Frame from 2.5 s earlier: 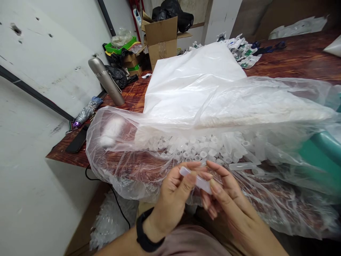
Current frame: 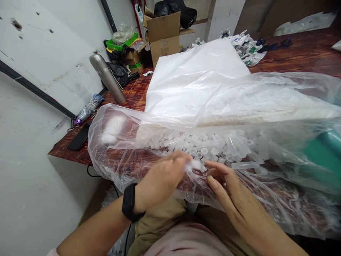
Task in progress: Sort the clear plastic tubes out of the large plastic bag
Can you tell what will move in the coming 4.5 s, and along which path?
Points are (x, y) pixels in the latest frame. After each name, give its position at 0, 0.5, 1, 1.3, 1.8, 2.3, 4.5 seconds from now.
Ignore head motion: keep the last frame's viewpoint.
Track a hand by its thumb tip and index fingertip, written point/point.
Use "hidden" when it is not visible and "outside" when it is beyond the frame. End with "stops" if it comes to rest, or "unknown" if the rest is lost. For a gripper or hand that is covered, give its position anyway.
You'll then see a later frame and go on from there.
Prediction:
bunch of clear plastic tubes: (194, 165) (175, 142) (186, 173) (188, 179) (192, 179) (195, 181) hidden
left hand: (183, 166)/(189, 163) (178, 143)/(177, 138) (192, 165)/(186, 162) (193, 172)/(190, 169) (196, 172)/(192, 170) (201, 175)/(196, 172) (198, 115)/(197, 116)
right hand: (208, 181)/(202, 166) (201, 171)/(195, 162) (208, 186)/(205, 170) (206, 189)/(201, 177) (210, 187)/(206, 161) (214, 191)/(212, 166) (223, 168)/(216, 158)

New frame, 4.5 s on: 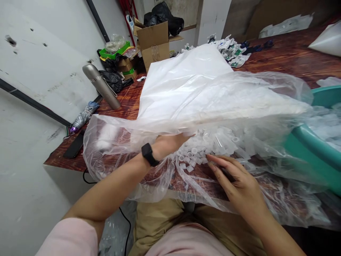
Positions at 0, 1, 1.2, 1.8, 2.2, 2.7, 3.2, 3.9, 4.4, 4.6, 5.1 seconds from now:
bunch of clear plastic tubes: hidden (199, 203) (196, 199) (190, 213) (94, 215) hidden hidden hidden hidden hidden hidden
left hand: (186, 117)/(187, 118) (193, 191)/(198, 188) (195, 193)/(199, 188) (191, 197)/(191, 198) (101, 221)/(103, 212) (151, 161)/(153, 162) unknown
right hand: (213, 166)/(207, 157) (214, 200)/(202, 182) (212, 204)/(202, 180) (201, 206)/(190, 188) (209, 179)/(201, 165) (201, 167)/(197, 157) (214, 173)/(210, 161) (205, 183)/(201, 172) (206, 184)/(196, 170) (197, 193)/(193, 173) (196, 166)/(191, 157)

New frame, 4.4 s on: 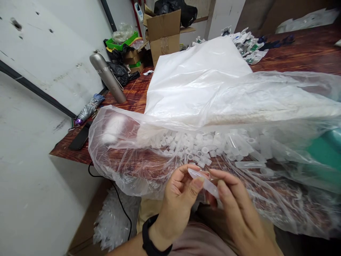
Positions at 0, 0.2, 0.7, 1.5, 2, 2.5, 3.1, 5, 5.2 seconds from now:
bunch of clear plastic tubes: (205, 183) (203, 181) (203, 179) (202, 175) (201, 191) (198, 192) (200, 191) hidden (199, 139)
left hand: (200, 176)/(198, 170) (196, 174)/(194, 168) (187, 131)/(190, 134) (208, 182)/(207, 173) (200, 191)/(206, 185) (200, 196)/(204, 191) (206, 198)/(203, 190) unknown
right hand: (221, 186)/(209, 170) (209, 194)/(207, 174) (206, 166)/(201, 157) (225, 187)/(219, 175) (224, 202)/(210, 187) (219, 207)/(206, 183) (218, 203)/(210, 175) (219, 167)/(211, 156) (225, 168)/(218, 159)

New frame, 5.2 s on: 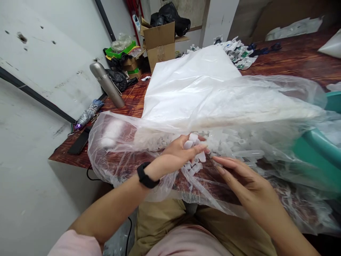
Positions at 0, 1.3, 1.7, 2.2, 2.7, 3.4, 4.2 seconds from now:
bunch of clear plastic tubes: (192, 142) (193, 175) (190, 132) hidden hidden (206, 195) (205, 192)
left hand: (207, 143)/(206, 140) (200, 171)/(197, 168) (197, 133)/(199, 131) (199, 127)/(198, 120) unknown
right hand: (217, 168)/(211, 160) (212, 188)/(208, 169) (211, 164)/(206, 153) (218, 169)/(211, 158) (221, 169)/(214, 159) (222, 194)/(214, 171) (215, 197)/(206, 181)

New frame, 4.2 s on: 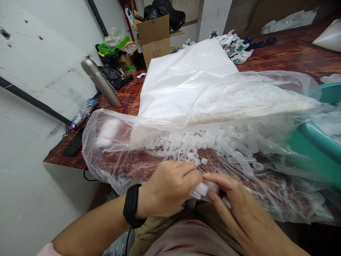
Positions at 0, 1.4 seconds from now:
right hand: (212, 193)/(203, 177) (212, 159)/(205, 153)

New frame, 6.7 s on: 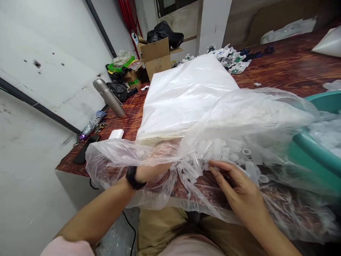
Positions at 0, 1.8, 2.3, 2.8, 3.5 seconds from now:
bunch of clear plastic tubes: hidden (200, 190) (202, 199) (196, 206) (196, 169)
right hand: (214, 170)/(209, 163) (217, 204)/(212, 195) (203, 209)/(199, 187) (210, 214)/(198, 196) (228, 188)/(218, 175)

